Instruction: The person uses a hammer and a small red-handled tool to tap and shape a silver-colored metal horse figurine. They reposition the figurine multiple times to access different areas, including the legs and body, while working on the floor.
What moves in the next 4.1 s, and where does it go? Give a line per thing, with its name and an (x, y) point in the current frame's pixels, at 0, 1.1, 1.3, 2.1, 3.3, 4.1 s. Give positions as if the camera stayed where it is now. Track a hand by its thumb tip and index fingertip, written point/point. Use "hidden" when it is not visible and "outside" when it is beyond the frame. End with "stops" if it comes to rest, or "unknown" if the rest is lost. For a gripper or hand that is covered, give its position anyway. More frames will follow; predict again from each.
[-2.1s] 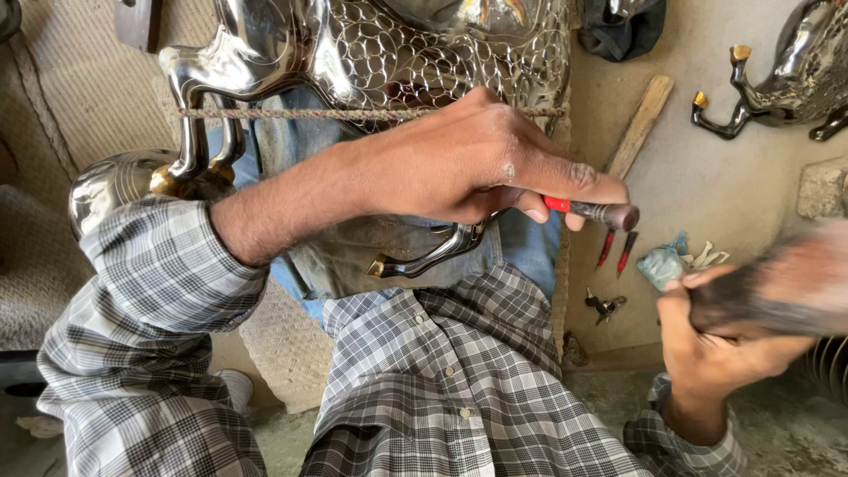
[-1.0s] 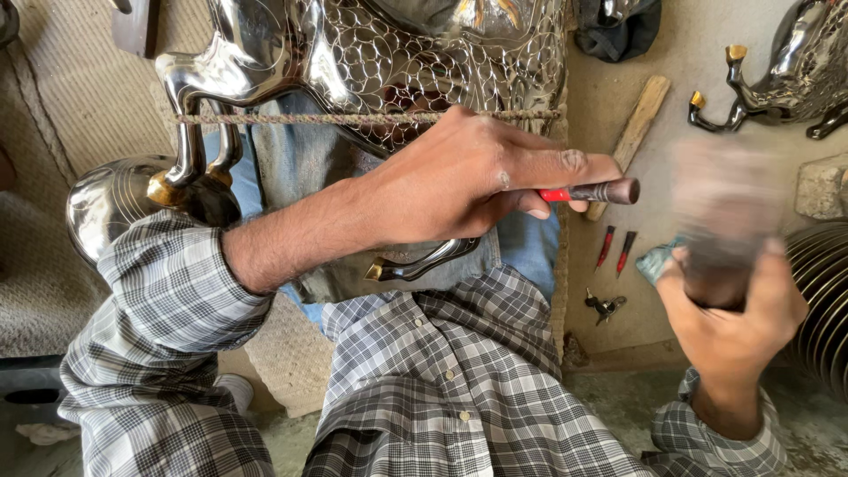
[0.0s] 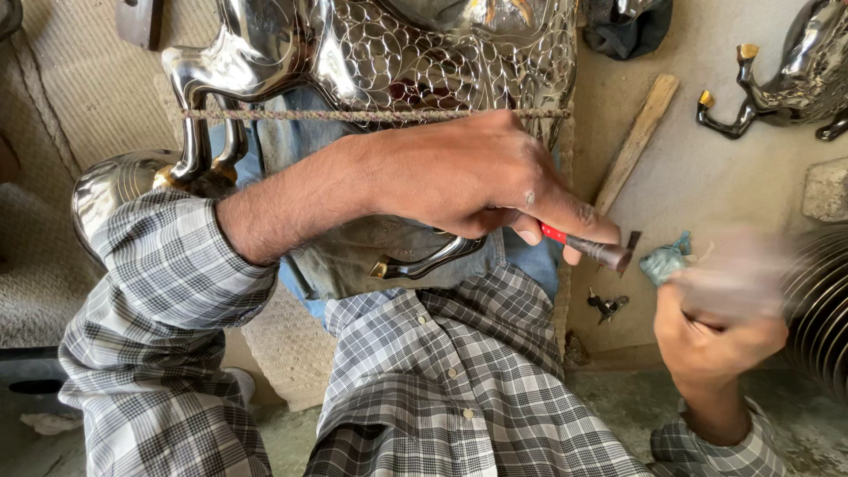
red-handled engraving chisel: (580, 245) (504, 163) (498, 169) (578, 224) (521, 171) (559, 195)
dark wooden block mallet: (735, 285) (686, 103) (663, 121) (822, 345) (830, 111) outside
left hand: (519, 231)/(616, 228) (500, 188)/(506, 125) (501, 193)/(497, 140) (514, 210)/(612, 205) (504, 201)/(518, 149) (528, 211)/(563, 162)
right hand: (675, 275)/(761, 288) (750, 205)/(772, 172) (748, 197)/(758, 147) (767, 294)/(792, 298) (764, 197)/(745, 178) (746, 245)/(777, 224)

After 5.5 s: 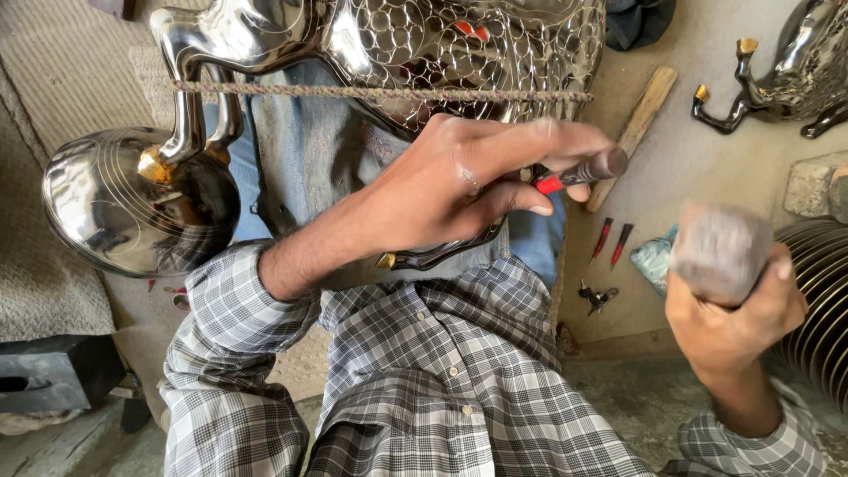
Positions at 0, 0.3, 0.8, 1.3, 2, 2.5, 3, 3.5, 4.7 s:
red-handled engraving chisel: (572, 175) (576, 197) (544, 181) (522, 150) (576, 200) (577, 249) (569, 176) (561, 197) (523, 163)
dark wooden block mallet: (722, 258) (797, 250) (699, 183) (722, 117) (731, 214) (796, 355) (728, 265) (809, 262) (792, 115)
left hand: (550, 206)/(599, 143) (531, 205)/(605, 167) (521, 196)/(557, 149) (516, 185)/(527, 119) (520, 196)/(601, 172) (521, 202)/(606, 224) (544, 198)/(590, 152) (510, 190)/(570, 169) (509, 191)/(527, 142)
right hand: (697, 258)/(767, 258) (738, 265)/(778, 250) (730, 231)/(732, 203) (727, 213)/(730, 189) (709, 255)/(725, 248) (732, 298)/(750, 295) (691, 254)/(779, 256) (743, 260)/(760, 256) (732, 200)/(730, 146)

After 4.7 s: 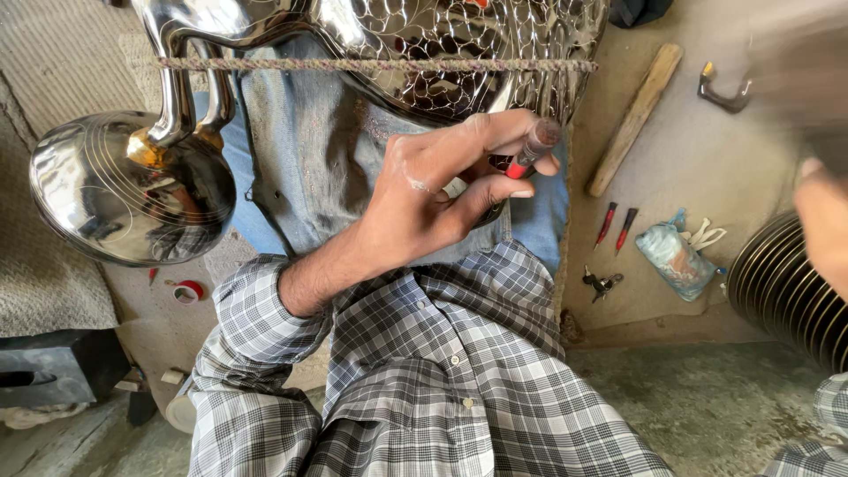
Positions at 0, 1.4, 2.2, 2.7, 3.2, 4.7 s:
red-handled engraving chisel: (529, 154) (580, 208) (576, 195) (543, 179) (534, 174) (552, 191)
dark wooden block mallet: (808, 99) (793, 257) (711, 256) (791, 231) (692, 163) (788, 248)
left hand: (513, 183)/(533, 131) (503, 191)/(589, 179) (529, 189)/(621, 178) (502, 193)/(546, 160) (524, 192)/(557, 144) (500, 193)/(564, 168)
right hand: (744, 189)/(742, 133) (719, 242)/(747, 234) (674, 252)/(759, 256) (718, 232)/(793, 219) (702, 222)/(715, 187) (727, 242)/(743, 246)

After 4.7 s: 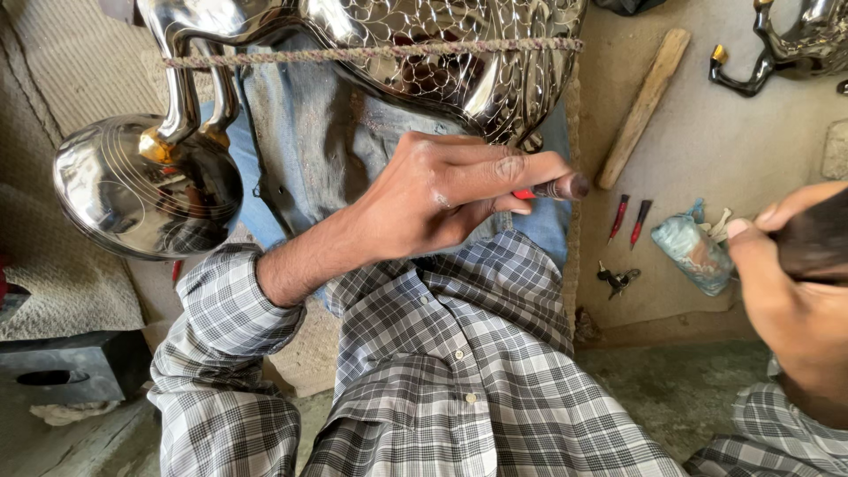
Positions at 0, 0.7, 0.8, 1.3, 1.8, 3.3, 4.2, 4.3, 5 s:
red-handled engraving chisel: (546, 189) (569, 236) (566, 245) (558, 252) (501, 177) (494, 169) (521, 189) (532, 183) (417, 155)
dark wooden block mallet: (815, 241) (783, 313) (782, 319) (642, 256) (690, 190) (813, 150) (645, 168) (746, 144) (739, 169)
left hand: (497, 193)/(553, 166) (503, 202)/(584, 211) (501, 203)/(580, 221) (514, 218)/(584, 229) (510, 200)/(513, 154) (502, 188)/(505, 145) (502, 201)/(532, 162) (500, 200)/(533, 159) (432, 177)/(425, 146)
right hand: (747, 237)/(764, 241) (719, 267)/(788, 266) (690, 270)/(736, 269) (641, 273)/(696, 252) (679, 228)/(765, 196) (758, 201)/(764, 195) (698, 225)/(719, 174) (705, 227)/(729, 183) (673, 218)/(754, 167)

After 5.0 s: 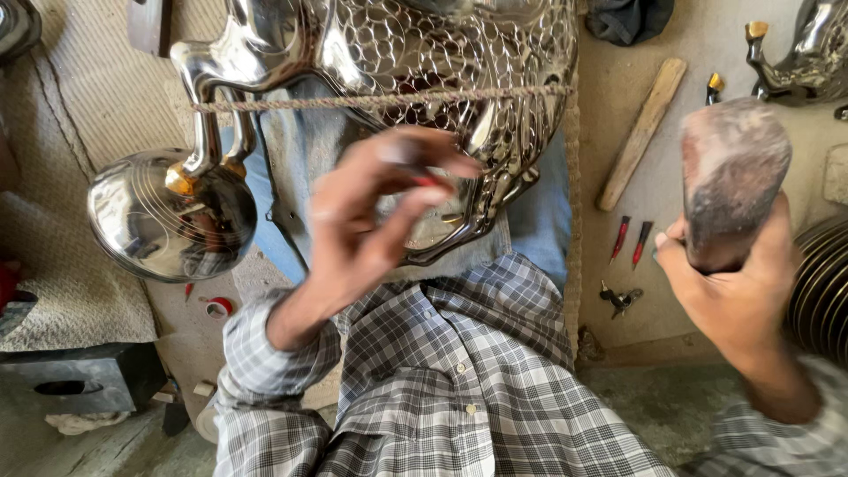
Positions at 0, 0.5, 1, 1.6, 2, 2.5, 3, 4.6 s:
large engraved silver horse figurine on ball base: (404, 56) (404, 56) (404, 56) (404, 56) (404, 56) (404, 56) (404, 56) (436, 54)
red-handled engraving chisel: (417, 170) (274, 253) (67, 280) (123, 263) (154, 274) (260, 283) hidden hidden
dark wooden block mallet: (729, 186) (579, 194) hidden hidden hidden (578, 150) stops
braided rope: (379, 99) (379, 99) (379, 99) (391, 55) (323, 73) (192, 196) (206, 336) hidden
left hand: (432, 190)/(424, 161) (300, 251)/(268, 225) (73, 276)/(31, 255) (111, 262)/(109, 239) (181, 212)/(148, 201) (274, 249)/(271, 232) (258, 261)/(178, 215) unknown
right hand: (667, 233)/(741, 183) (580, 240)/(592, 192) (562, 97)/(562, 78) (572, 54)/(569, 34) (621, 125)/(614, 120) (405, 376)/(375, 381) (361, 410)/(328, 414) (534, 187)/(484, 176)

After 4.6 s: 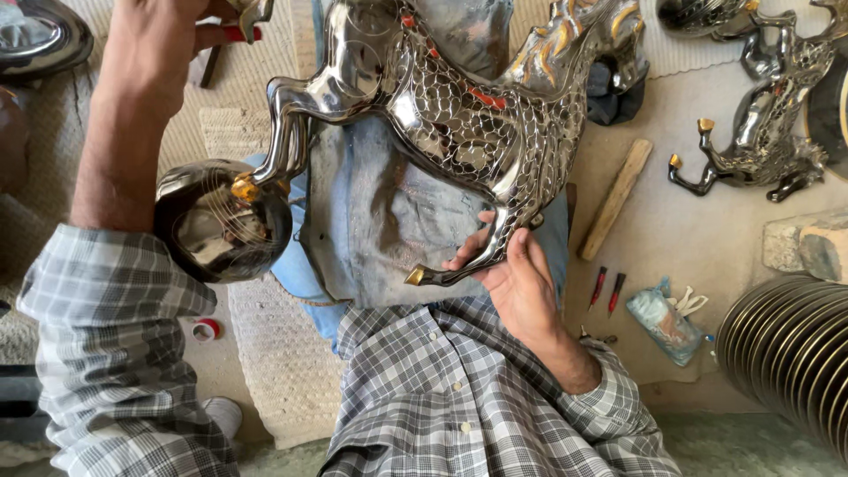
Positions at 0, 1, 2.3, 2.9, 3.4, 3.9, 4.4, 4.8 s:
large engraved silver horse figurine on ball base: (457, 117) (386, 102) (393, 193) (393, 193) (391, 211) stops
red-handled engraving chisel: hidden (187, 254) (345, 384) (427, 315) (563, 192) (564, 201) (554, 211) (557, 206)
right hand: (525, 233)/(483, 220) (569, 74)/(542, 118) (394, 365)/(366, 388) (396, 341)/(382, 295) (514, 201)/(521, 189) (510, 209)/(515, 204) stops

